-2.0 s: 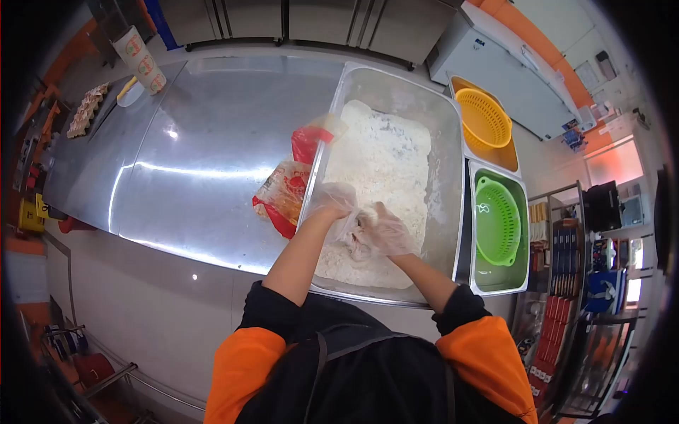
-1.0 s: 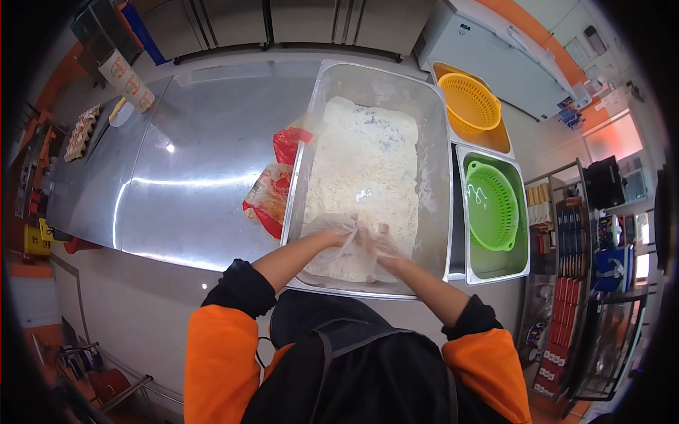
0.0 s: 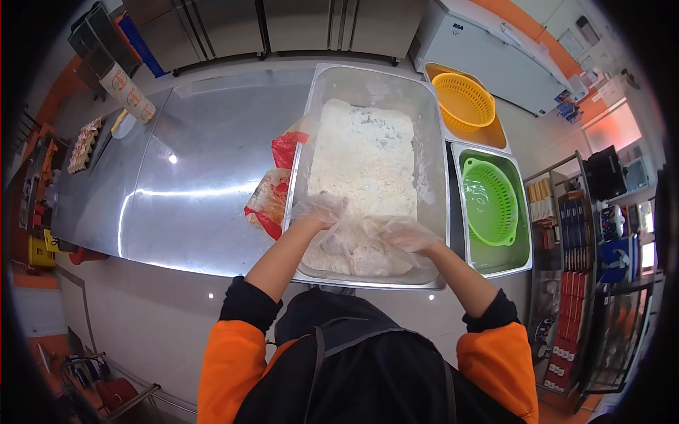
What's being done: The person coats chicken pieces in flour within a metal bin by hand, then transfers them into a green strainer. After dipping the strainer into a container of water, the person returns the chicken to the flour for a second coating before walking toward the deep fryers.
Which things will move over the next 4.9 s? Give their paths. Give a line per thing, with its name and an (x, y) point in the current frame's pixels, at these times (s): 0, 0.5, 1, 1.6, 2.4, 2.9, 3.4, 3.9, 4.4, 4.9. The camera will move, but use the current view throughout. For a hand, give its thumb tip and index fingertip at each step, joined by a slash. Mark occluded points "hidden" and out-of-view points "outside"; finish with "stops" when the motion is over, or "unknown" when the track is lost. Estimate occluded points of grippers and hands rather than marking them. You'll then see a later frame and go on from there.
raw chicken piece: (337, 244) (341, 246) (345, 247) (352, 245) (350, 244) (352, 253) (355, 227) (339, 235) (344, 229) (348, 223)
raw chicken piece: (370, 254) (377, 252) (382, 251) (385, 250) (374, 244) (380, 253) (382, 238) (376, 247) (383, 250) (388, 253)
left hand: (344, 208)/(335, 207) (364, 228)/(361, 220) (343, 208)/(341, 205) (356, 223)/(343, 219) (348, 196)/(343, 194) (363, 222)/(353, 224) (360, 198)/(365, 207) (345, 193)/(336, 192) (366, 224)/(360, 217) (340, 175)/(335, 176)
right hand: (380, 231)/(375, 230) (361, 230)/(365, 220) (379, 194)/(375, 192) (389, 237)/(388, 223) (373, 199)/(375, 195) (385, 242)/(385, 231) (386, 207)/(381, 201) (365, 210)/(359, 213) (360, 219)/(365, 213) (360, 194)/(363, 185)

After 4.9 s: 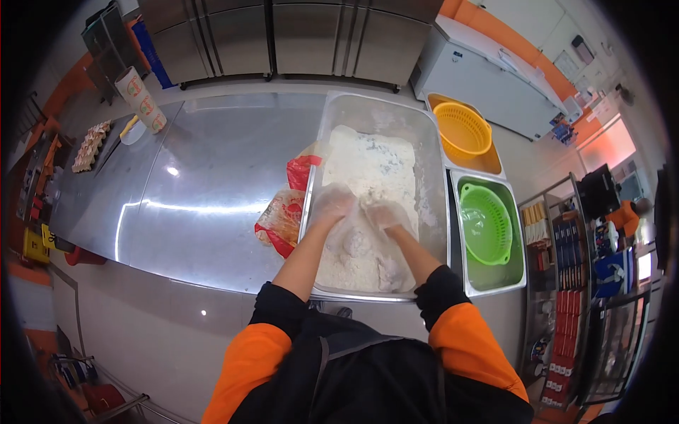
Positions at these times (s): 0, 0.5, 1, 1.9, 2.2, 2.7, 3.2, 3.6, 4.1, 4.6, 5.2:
raw chicken piece: (353, 245) (362, 253) (364, 256) (349, 242) (349, 242) (348, 242) (348, 243) (348, 242) (345, 242) stops
raw chicken piece: (390, 273) (398, 271) (390, 256) (379, 250) (387, 265) (390, 261) (392, 270) (398, 266) (392, 268) (390, 262) (396, 249)
left hand: (350, 198)/(344, 199) (365, 223)/(361, 238) (379, 231)/(368, 232) (362, 218)/(354, 215) (367, 218)/(359, 217) (366, 220)/(357, 216) (359, 221)/(352, 218) (358, 217)/(354, 216) (358, 218)/(351, 213) stops
right hand: (365, 217)/(368, 209) (397, 249)/(390, 237) (385, 241)/(384, 236) (390, 235)/(385, 234) (384, 230)/(383, 226) (396, 273)/(399, 273) (384, 243)/(380, 238) (408, 270)/(410, 266) (407, 274)/(407, 269) (385, 266)/(396, 264) (401, 245)/(402, 234)

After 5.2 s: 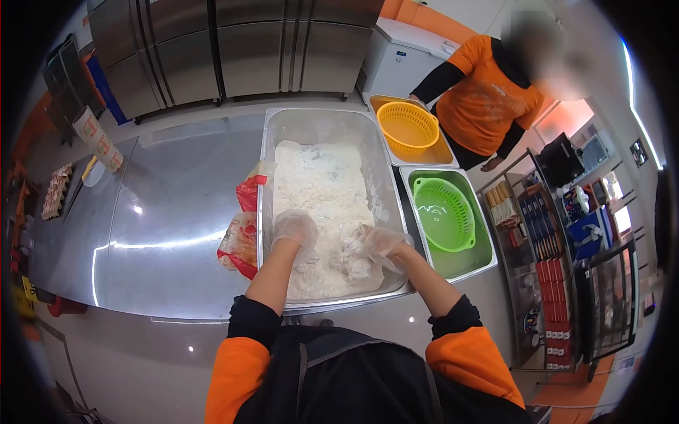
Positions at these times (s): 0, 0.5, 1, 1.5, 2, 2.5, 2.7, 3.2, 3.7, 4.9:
raw chicken piece: (355, 252) (348, 232) (348, 232) (348, 232) (348, 232) (348, 232) (348, 232) (340, 228) (334, 252) hidden
left hand: (309, 231)/(303, 227) (303, 253)/(303, 247) (294, 217)/(290, 215) (292, 236)/(291, 233) (293, 230)/(293, 227) (290, 234)/(290, 230) (292, 232)/(292, 226) (308, 240)/(303, 237) (296, 281)/(292, 279) (321, 244)/(320, 234)
right hand: (358, 247)/(358, 236) (362, 262)/(361, 255) (339, 272)/(332, 263) (336, 280)/(327, 269) (336, 289)/(320, 272) (353, 289)/(344, 279) (363, 240)/(359, 238) (337, 222)/(346, 214) (355, 275)/(353, 269) (328, 236)/(327, 230)

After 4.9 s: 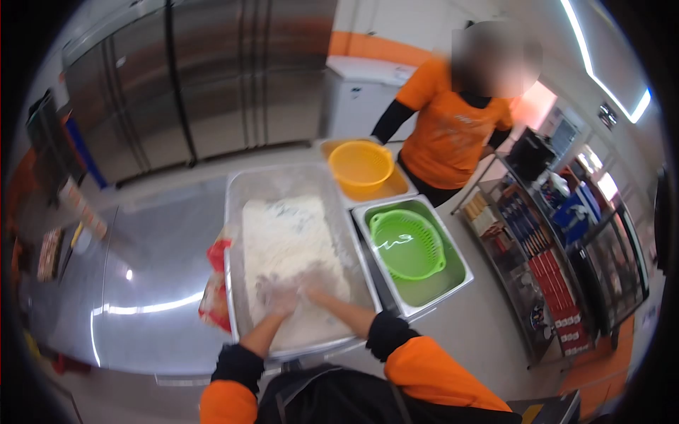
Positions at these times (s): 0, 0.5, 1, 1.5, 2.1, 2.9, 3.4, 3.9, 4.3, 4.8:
raw chicken piece: hidden hidden (291, 310) (297, 314) (294, 314) (293, 307) (293, 314) (287, 309) (280, 304) (270, 295)
raw chicken piece: hidden hidden hidden (330, 306) (339, 306) (339, 289) (341, 294) (325, 271) stops
left hand: (292, 294)/(291, 285) (289, 285)/(285, 286) (280, 294)/(275, 292) (297, 307)/(281, 306) (290, 312)/(284, 301) (281, 298)/(277, 297) (293, 305)/(278, 303) (287, 274)/(279, 271) (296, 267)/(295, 262) (271, 292)/(272, 270)
right hand: (301, 285)/(300, 279) (297, 282)/(297, 275) (316, 287)/(315, 281) (331, 305)/(332, 295) (332, 294)/(336, 286) (348, 282)/(352, 274) (342, 284)/(343, 282) (320, 258)/(331, 254) (307, 256)/(312, 249) (332, 260)/(325, 245)

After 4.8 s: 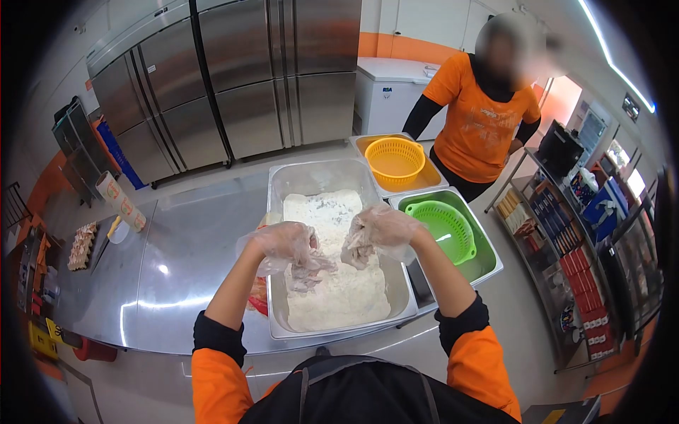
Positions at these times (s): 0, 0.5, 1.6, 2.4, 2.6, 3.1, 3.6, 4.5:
green plastic strainer: (441, 232) (441, 232) (441, 232) (442, 231) (443, 231) (452, 217) (457, 212) (458, 221)
raw chicken piece: (309, 269) (327, 232) (433, 235) (435, 236) (435, 236) (441, 223) (442, 217) (439, 229)
raw chicken piece: (359, 248) (400, 216) (455, 239) (447, 230) (447, 230) (453, 220) (457, 212) (457, 224)
left hand: (310, 266)/(311, 247) (331, 231)/(333, 210) (441, 227)/(437, 216) (425, 197)/(411, 198) (424, 199)/(411, 200) (434, 183)/(417, 190) (434, 183)/(416, 186) (438, 190)/(420, 187)
right hand: (367, 237)/(361, 224) (415, 202)/(418, 196) (458, 222)/(465, 226) (472, 251)/(477, 255) (475, 247)/(479, 249) (488, 238)/(490, 236) (496, 232)/(500, 228) (495, 248)/(499, 243)

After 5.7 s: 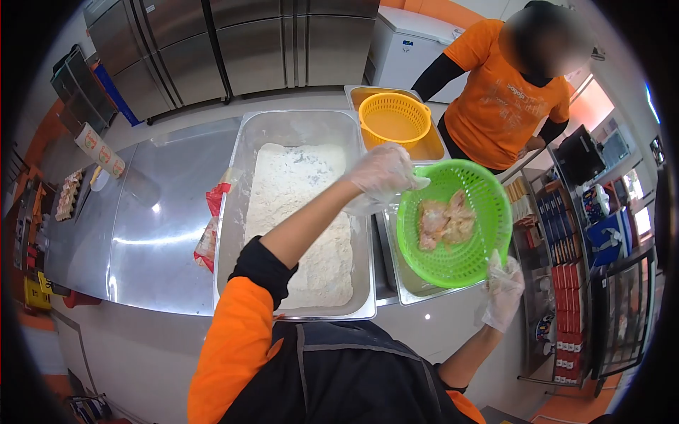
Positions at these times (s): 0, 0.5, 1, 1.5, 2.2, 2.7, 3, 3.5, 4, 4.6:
green plastic strainer: (454, 224) (320, 194) (319, 186) (461, 213) (435, 237) stops
raw chicken piece: (432, 224) (340, 244) (269, 258) stops
raw chicken piece: (457, 219) (367, 241) (290, 257) stops
left hand: (424, 188)/(403, 180) (254, 216)/(248, 210) (245, 192)/(239, 184) (318, 187)/(317, 167) (283, 199)/(278, 184) (285, 189)/(286, 176) (287, 198)/(289, 183) (295, 204)/(294, 197) (257, 179)/(256, 168) (261, 177)/(262, 176)
right hand: (495, 265)/(500, 259) (385, 239)/(383, 226) (374, 238)/(374, 227) (476, 271)/(482, 263) (457, 227)/(485, 211) (335, 154)/(338, 157) (329, 153)/(326, 148) (306, 165)/(311, 149) (284, 206)/(284, 204) (313, 216)/(314, 209)

